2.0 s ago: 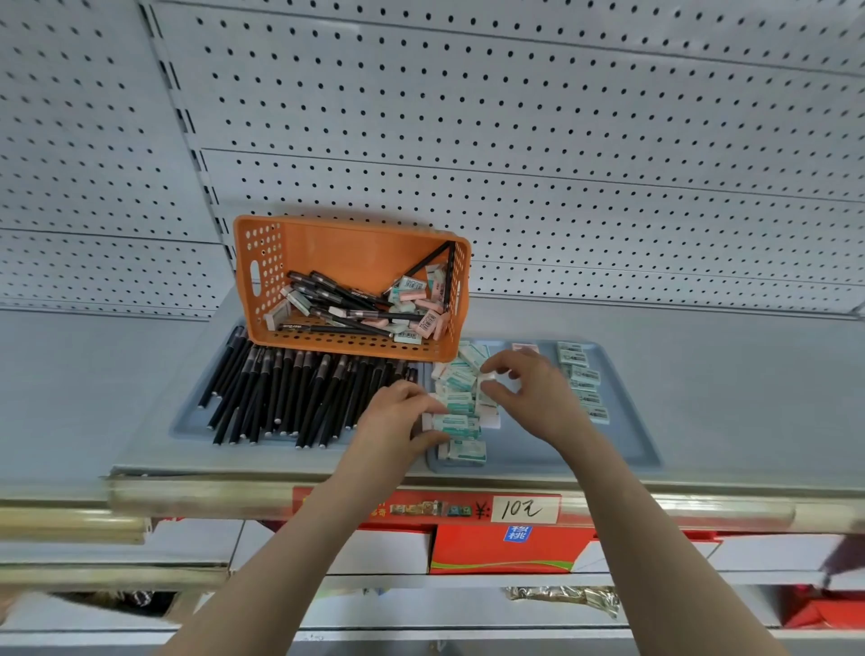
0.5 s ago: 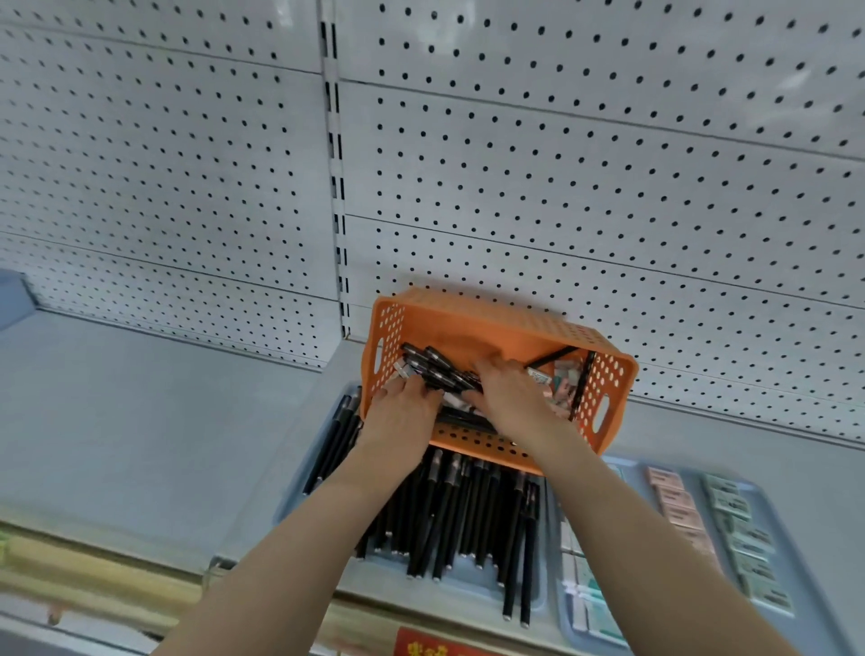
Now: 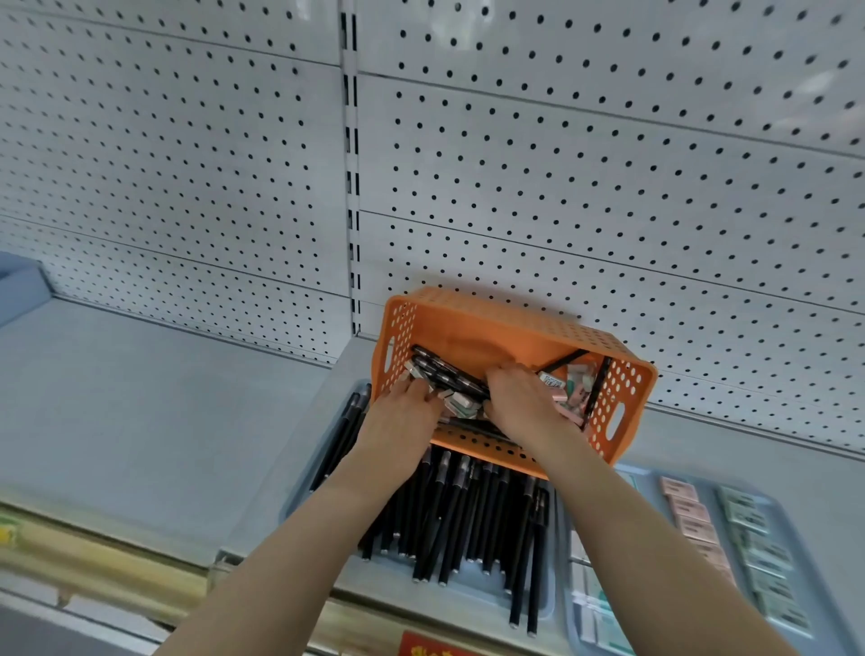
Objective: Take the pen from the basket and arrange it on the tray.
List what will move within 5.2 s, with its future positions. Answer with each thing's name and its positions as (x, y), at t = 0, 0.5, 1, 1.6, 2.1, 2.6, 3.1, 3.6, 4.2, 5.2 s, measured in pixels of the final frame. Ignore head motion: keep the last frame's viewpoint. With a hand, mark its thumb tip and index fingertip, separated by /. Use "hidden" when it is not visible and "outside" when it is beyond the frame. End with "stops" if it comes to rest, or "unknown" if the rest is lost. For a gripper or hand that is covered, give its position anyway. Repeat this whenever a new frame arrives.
bunch of black pens: (462, 422) (438, 404) (460, 415) (477, 475) (461, 500) (440, 496) (337, 499) (413, 462) (333, 465) hidden
few black pens: hidden (464, 348) (491, 405) (565, 456) (555, 483) (562, 475) (491, 546) hidden hidden hidden
left hand: (429, 420)/(439, 397) (430, 394)/(427, 389) (455, 385)/(463, 366) (502, 437)/(509, 449) (502, 463)/(513, 477) (464, 468)/(482, 479) (366, 461)/(377, 474) (434, 424)/(440, 413) (331, 469)/(309, 441) (383, 420)/(378, 374)
right hand: (491, 399)/(491, 386) (475, 369)/(475, 346) (482, 411)/(476, 398) (535, 408)/(506, 415) (539, 417)/(507, 406) (530, 436)/(517, 464) (489, 518)/(492, 507) (503, 454)/(460, 451) (404, 469)/(394, 450) (439, 397)/(463, 382)

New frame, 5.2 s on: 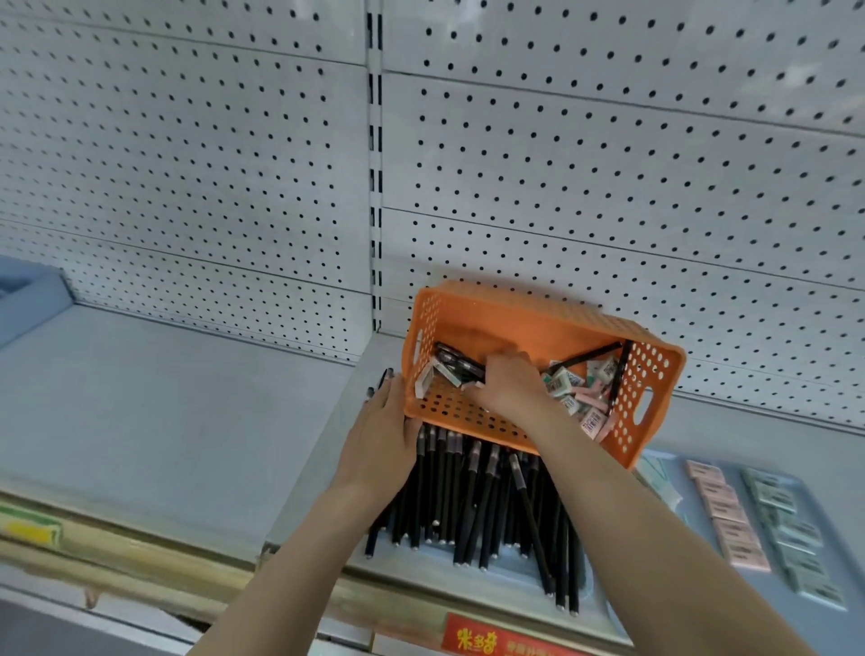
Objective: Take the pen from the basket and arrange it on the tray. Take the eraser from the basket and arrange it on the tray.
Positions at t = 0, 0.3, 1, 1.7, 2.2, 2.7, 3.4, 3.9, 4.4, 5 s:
small bunch of black pens: (466, 365) (462, 374) (497, 350) (497, 454) (457, 444) (470, 501) (481, 518) hidden hidden hidden
left hand: (415, 412)/(407, 367) (415, 416)/(406, 367) (418, 424)/(412, 378) (478, 389)/(504, 392) (443, 397)/(457, 392) (477, 469)/(475, 405) (482, 480)/(478, 436) (463, 485)/(465, 471) outside/(475, 655) outside
right hand: (465, 389)/(487, 374) (469, 385)/(481, 352) (490, 356)/(509, 345) (509, 422)/(492, 443) (508, 454)/(509, 466) (556, 385)/(579, 417) (574, 517)/(564, 486) (524, 525)/(527, 516) outside/(584, 649) outside

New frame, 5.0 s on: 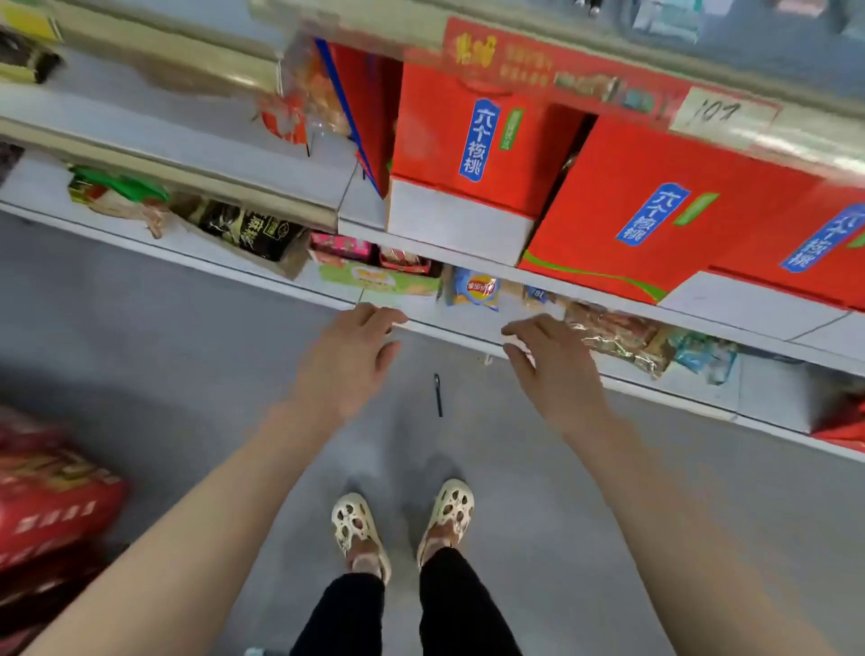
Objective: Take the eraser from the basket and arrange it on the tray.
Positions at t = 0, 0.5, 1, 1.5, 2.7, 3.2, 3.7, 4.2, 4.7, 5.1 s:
black pen: (438, 395) (438, 395) (435, 392) (417, 396) outside hidden hidden hidden hidden hidden
left hand: (392, 342)/(400, 321) (370, 395)/(372, 385) (378, 406)/(381, 400) (384, 409)/(387, 405) outside outside outside outside outside outside
right hand: (512, 346)/(507, 334) (446, 398)/(444, 393) (435, 406)/(444, 404) (429, 410)/(430, 409) outside outside outside outside outside outside

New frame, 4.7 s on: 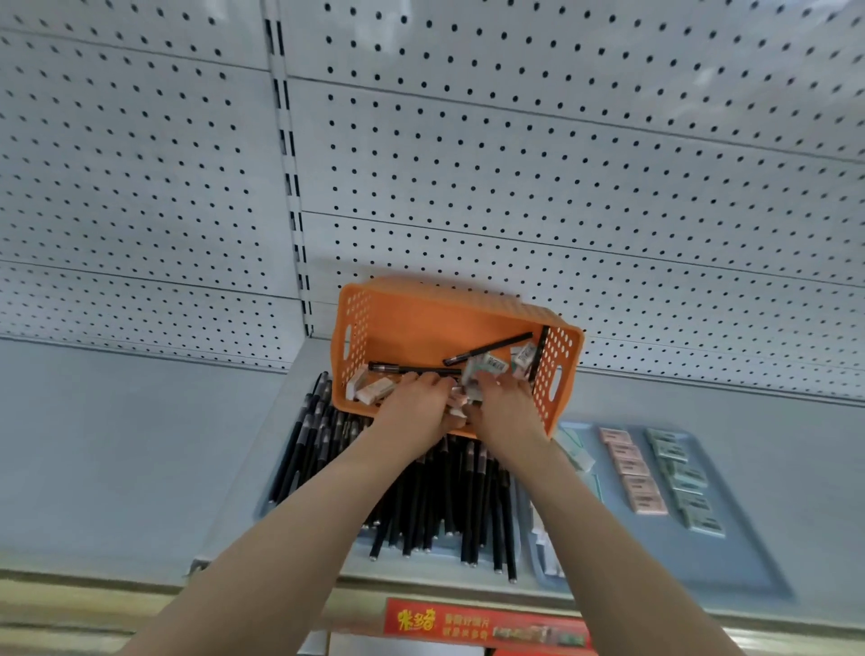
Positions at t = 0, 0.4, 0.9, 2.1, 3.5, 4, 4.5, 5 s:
pink eraser: hidden hidden hidden (568, 434) (653, 519) stops
pink eraser: hidden hidden hidden (487, 398) (606, 447) (635, 472) (671, 544) (671, 544)
green eraser: hidden hidden hidden hidden hidden hidden (604, 479) (652, 500)
pink eraser: hidden hidden hidden hidden (624, 500) (611, 533) (604, 514) (633, 517)
left hand: (461, 419)/(450, 383) (465, 411)/(461, 366) (461, 398)/(458, 368) (507, 395)/(513, 398) (627, 459)/(635, 470) (644, 488)/(642, 493) (604, 473)/(625, 469) (644, 475)/(647, 467)
right hand: (471, 404)/(480, 378) (475, 402)/(469, 372) (482, 369)/(479, 364) (580, 445)/(575, 430) (657, 542)/(643, 519) (665, 506)/(656, 493) (685, 553)/(686, 543) (669, 500)/(672, 503)

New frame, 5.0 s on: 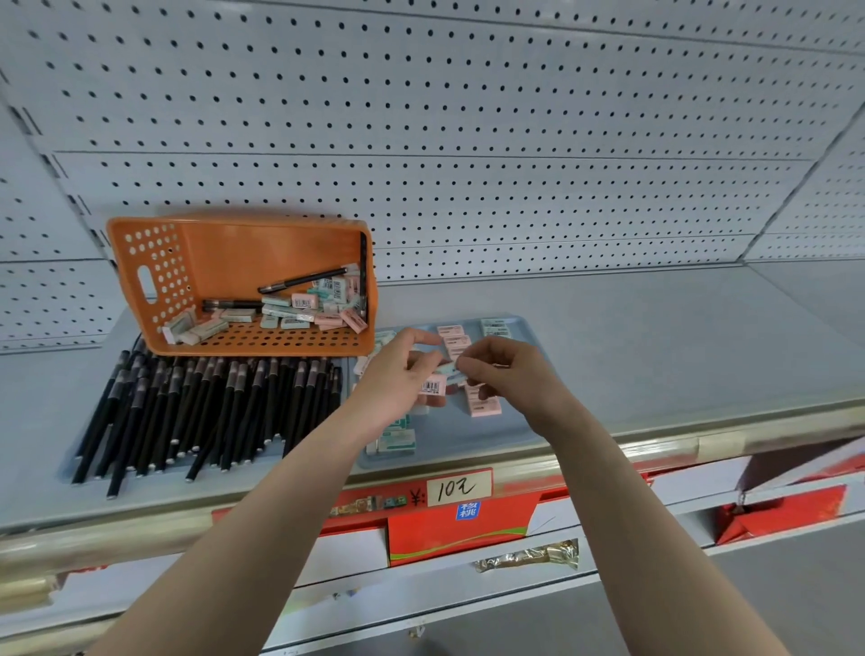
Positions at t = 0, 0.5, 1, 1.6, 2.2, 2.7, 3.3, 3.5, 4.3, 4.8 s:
green eraser: (453, 371) (542, 346) (523, 405) stops
pink eraser: (432, 387) (440, 351) (462, 363) (490, 357) (468, 380) (456, 341) (442, 329) hidden hidden hidden
left hand: (436, 349)/(443, 342) (449, 358)/(461, 342) (456, 363)/(468, 347) (453, 360)/(456, 340) (390, 357)/(403, 345) (350, 341)/(368, 332) (322, 330)/(338, 321) (293, 328)/(298, 308) (302, 328)/(273, 278) (282, 306)/(275, 296)
right hand: (460, 366)/(463, 368) (555, 345)/(551, 341) (537, 399)/(535, 395) (498, 355)/(490, 352) (476, 388)/(458, 369) (460, 347)/(444, 342) (445, 323)/(440, 324) (352, 312)/(346, 309) (332, 314)/(343, 255) (325, 304)/(320, 294)

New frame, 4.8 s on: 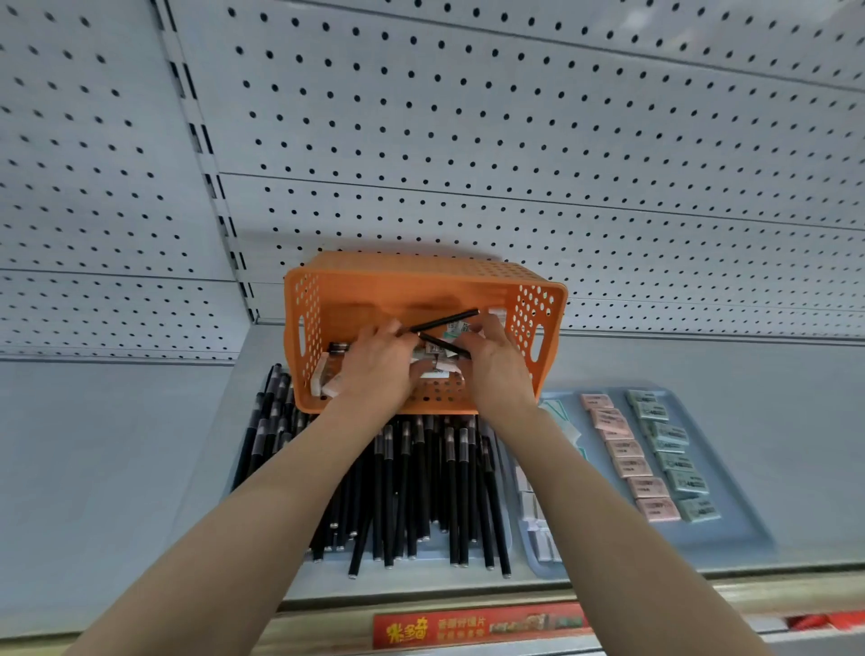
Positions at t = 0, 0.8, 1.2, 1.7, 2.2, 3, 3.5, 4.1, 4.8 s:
pair of black pens: (341, 348) (386, 325) (379, 349) (421, 381) (444, 374) (417, 464) hidden hidden hidden
black pen: (443, 321) (420, 304) (437, 350) (478, 364) hidden hidden hidden hidden hidden
left hand: (424, 358)/(412, 342) (356, 348)/(362, 327) (390, 370)/(408, 370) (428, 414)/(438, 406) (433, 413)/(449, 406) (387, 468)/(395, 428) (391, 435)/(401, 399) (427, 379)/(416, 336) (435, 371)/(426, 332)
right hand: (470, 359)/(462, 345) (458, 321)/(448, 288) (457, 357)/(451, 349) (465, 373)/(459, 355) (481, 370)/(506, 313) (463, 515)/(443, 498) (482, 483)/(456, 498) (491, 375)/(477, 314) (469, 375)/(458, 332)

